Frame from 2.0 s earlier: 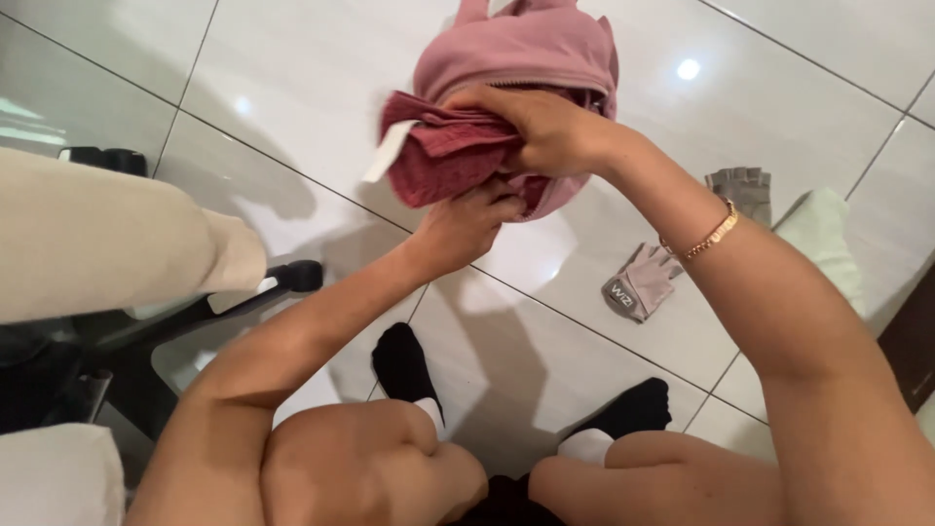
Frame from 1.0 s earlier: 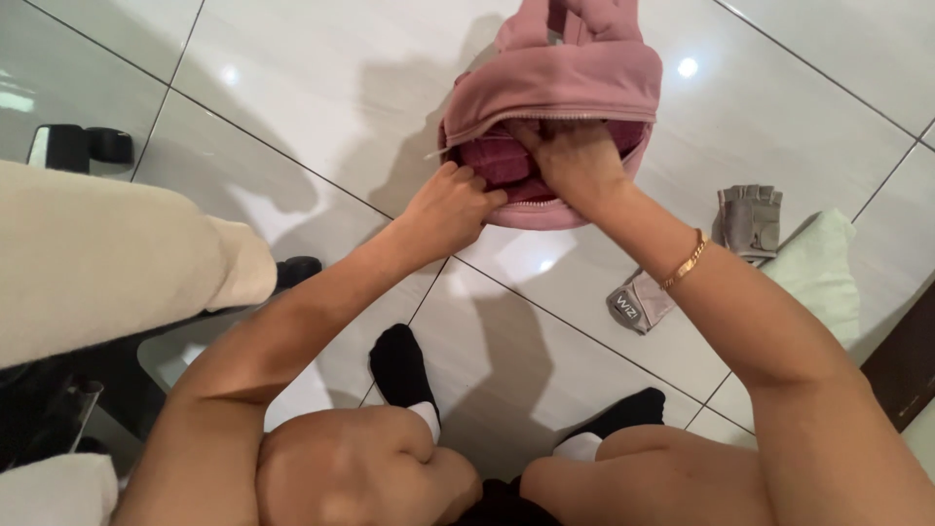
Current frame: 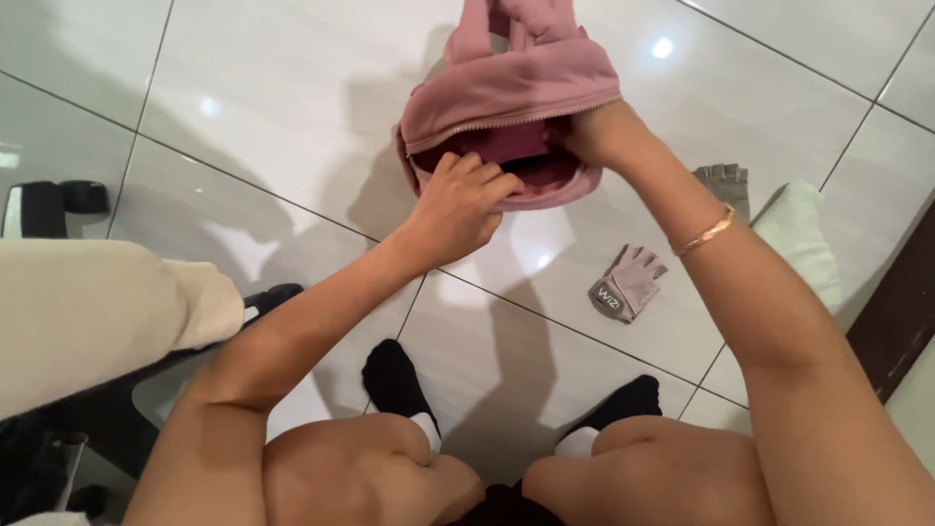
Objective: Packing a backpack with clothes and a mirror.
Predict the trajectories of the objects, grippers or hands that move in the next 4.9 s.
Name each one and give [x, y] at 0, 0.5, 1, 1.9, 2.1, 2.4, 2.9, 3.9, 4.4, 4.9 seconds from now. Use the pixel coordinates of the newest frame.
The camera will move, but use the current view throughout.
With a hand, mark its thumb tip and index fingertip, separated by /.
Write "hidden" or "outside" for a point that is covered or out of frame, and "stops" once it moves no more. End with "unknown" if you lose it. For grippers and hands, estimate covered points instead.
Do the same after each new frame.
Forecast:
pink backpack: [508, 114] [502, 117] [728, 166] stops
pale green towel: [801, 241] [801, 241] [801, 241] outside outside [887, 286] [907, 287] outside [891, 298] [877, 290]
left hand: [492, 210]/[514, 193] [506, 191]/[506, 172] [578, 317]/[599, 305] [673, 260]/[679, 235] [681, 230]/[679, 236] [638, 270]/[639, 239] [658, 293]/[660, 281] [665, 306]/[673, 301] [645, 319]/[670, 303] [663, 316]/[676, 302]
right hand: [549, 136]/[545, 105] [585, 173]/[579, 157] [710, 269]/[715, 256] [855, 307]/[858, 293] [776, 315]/[802, 277] [671, 337]/[672, 314] [689, 329]/[699, 311] [702, 333]/[716, 313] [692, 324]/[698, 313] [679, 330]/[690, 309]

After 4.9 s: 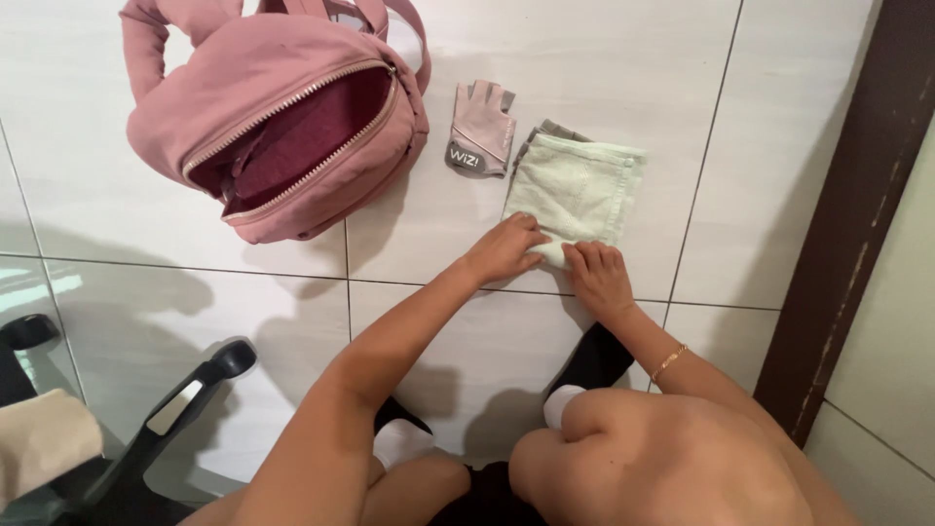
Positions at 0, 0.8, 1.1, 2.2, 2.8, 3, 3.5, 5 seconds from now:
pink backpack: [279, 126] [279, 126] [279, 126] [279, 126] [279, 126] [279, 126] [279, 126] [239, 225]
pale green towel: [573, 197] [577, 203] [569, 204] [556, 230] [517, 247] [522, 240] [454, 261] [186, 297]
left hand: [539, 260]/[549, 241] [555, 249]/[565, 224] [535, 265]/[554, 236] [533, 260]/[554, 236] [523, 256]/[488, 236] [528, 254]/[500, 233] [484, 253]/[492, 244] [295, 310]/[300, 302]
right hand: [568, 267]/[566, 244] [575, 257]/[573, 232] [563, 263]/[564, 236] [557, 275]/[564, 246] [537, 281]/[537, 255] [534, 281]/[536, 254] [477, 288]/[489, 252] [314, 234]/[269, 208]

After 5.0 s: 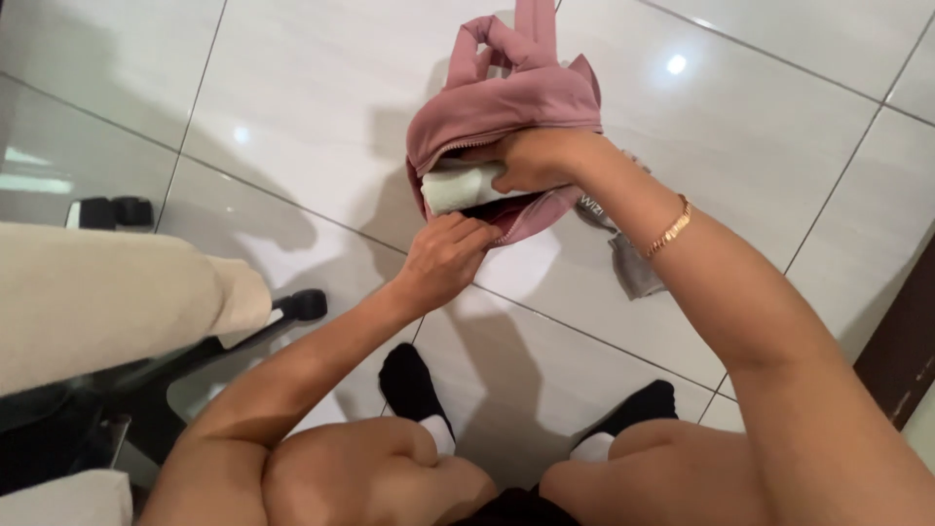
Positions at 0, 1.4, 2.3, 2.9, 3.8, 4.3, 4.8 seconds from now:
pink backpack: [504, 146] [456, 143] [486, 134] [479, 130] [475, 139] [470, 145] [465, 165]
pale green towel: [467, 187] [462, 157] [462, 157] [462, 157] [462, 157] [462, 157] hidden
pink and grey fingerless glove: [596, 207] [596, 207] [604, 113] [437, 173] [484, 155] [479, 164] hidden
grey fingerless glove: [637, 269] [592, 213] [640, 56] hidden hidden hidden hidden
left hand: [482, 242]/[496, 234] [539, 258]/[541, 231] [409, 201]/[406, 183] [408, 201]/[400, 177] [470, 228]/[484, 180] [460, 222]/[468, 184] [469, 202]/[455, 172]
right hand: [501, 186]/[461, 157] [601, 219]/[603, 217] [633, 87]/[629, 47] [462, 151]/[436, 134] [566, 136]/[559, 123] [564, 135]/[566, 141] [469, 190]/[480, 189]

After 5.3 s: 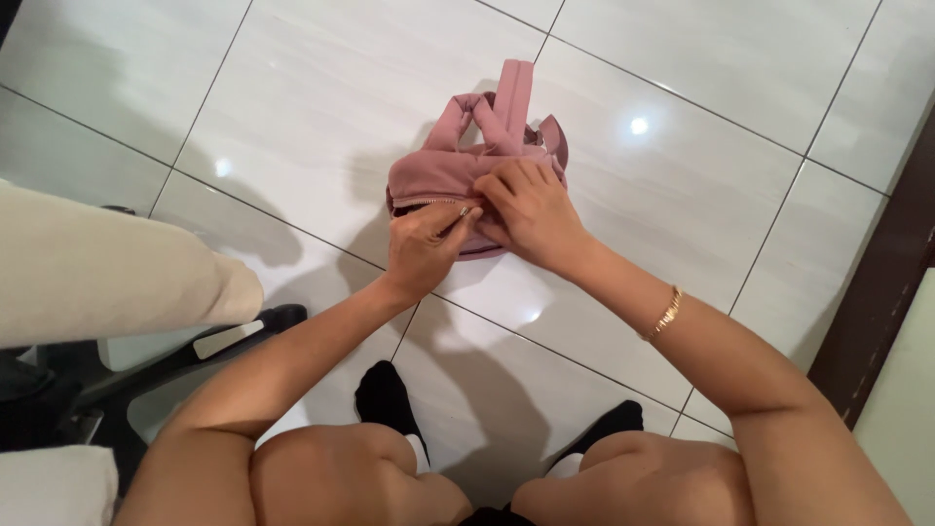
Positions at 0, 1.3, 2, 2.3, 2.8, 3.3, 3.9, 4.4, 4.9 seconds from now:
pink backpack: [472, 194] [467, 209] [512, 195] [544, 238] hidden hidden hidden hidden hidden
left hand: [476, 212]/[473, 205] [405, 211]/[392, 181] [472, 214]/[476, 184] [494, 228]/[501, 190] [726, 231]/[833, 75] unknown
right hand: [476, 217]/[479, 189] [498, 211]/[504, 194] [519, 217]/[533, 201] [569, 234]/[586, 220] outside unknown

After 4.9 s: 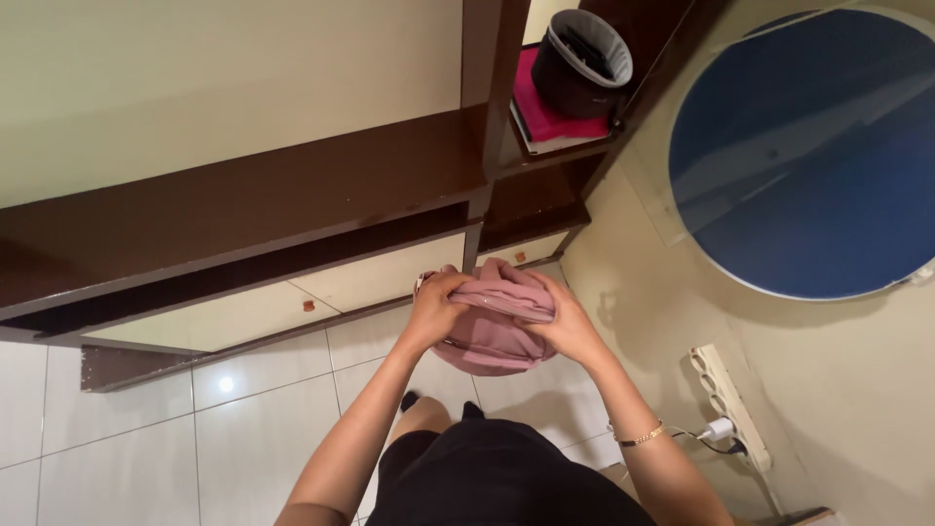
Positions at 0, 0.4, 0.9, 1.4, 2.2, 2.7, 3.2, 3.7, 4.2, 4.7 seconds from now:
pink backpack: [494, 319] [491, 202] [513, 121] [507, 100] [622, 258] stops
round dark basket with white lining: [581, 66] [581, 66] [581, 66] [581, 66] [581, 66] outside [682, 40] [593, 234] [427, 494] [306, 461]
black rectangular case: hidden hidden hidden hidden [614, 42] [614, 42] [623, 131] [545, 258] [432, 447] [342, 398]
left hand: [465, 306]/[475, 286] [446, 206]/[449, 186] [465, 131]/[460, 118] [467, 119]/[445, 101] [557, 146]/[536, 116] [542, 155]/[534, 136] [535, 173]/[516, 166] [487, 285]/[456, 270] [375, 505]/[355, 457] [314, 471]/[305, 432]
right hand: [519, 324]/[531, 271] [522, 248]/[557, 190] [519, 179]/[556, 131] [521, 162]/[555, 117] [629, 109]/[609, 136] [620, 101]/[605, 96] [668, 187]/[652, 184] [601, 248]/[575, 244] [486, 360]/[441, 337] [396, 325]/[372, 301]

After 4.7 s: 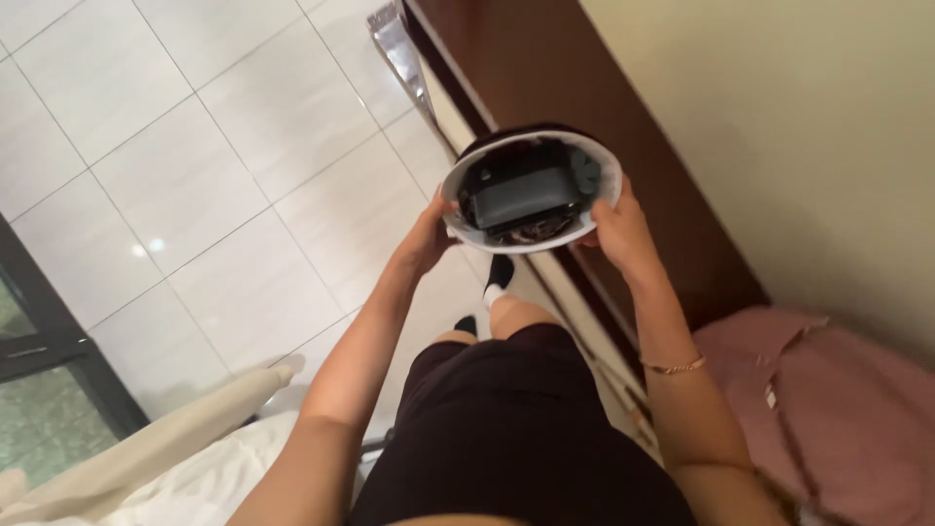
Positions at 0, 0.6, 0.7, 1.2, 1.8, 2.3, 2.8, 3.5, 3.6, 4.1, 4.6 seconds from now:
round dark basket with white lining: [530, 190] [572, 123] [573, 121] [606, 117] [644, 139] [660, 115] [720, 19] [739, 137] [757, 142] [780, 173] [875, 135]
black rectangular case: [526, 194] [549, 154] [560, 138] [604, 141] [639, 164] [652, 142] [644, 108] [647, 204] [654, 209] [678, 227] [745, 194]
left hand: [451, 204]/[460, 181] [502, 182]/[497, 131] [501, 185]/[499, 133] [512, 139]/[520, 130] [535, 187]/[534, 146] [554, 133]/[547, 121] [555, 134]/[556, 109] [580, 163]/[600, 157] [591, 166]/[611, 162] [650, 173]/[648, 175] [712, 157]/[684, 146]
right hand: [596, 206]/[599, 173] [556, 176]/[542, 137] [579, 148]/[567, 125] [548, 206]/[544, 162] [565, 190]/[566, 189] [568, 167]/[577, 123] [640, 158]/[675, 137] [674, 256]/[679, 250] [690, 271]/[687, 264] [666, 301]/[671, 286] [717, 270]/[724, 260]

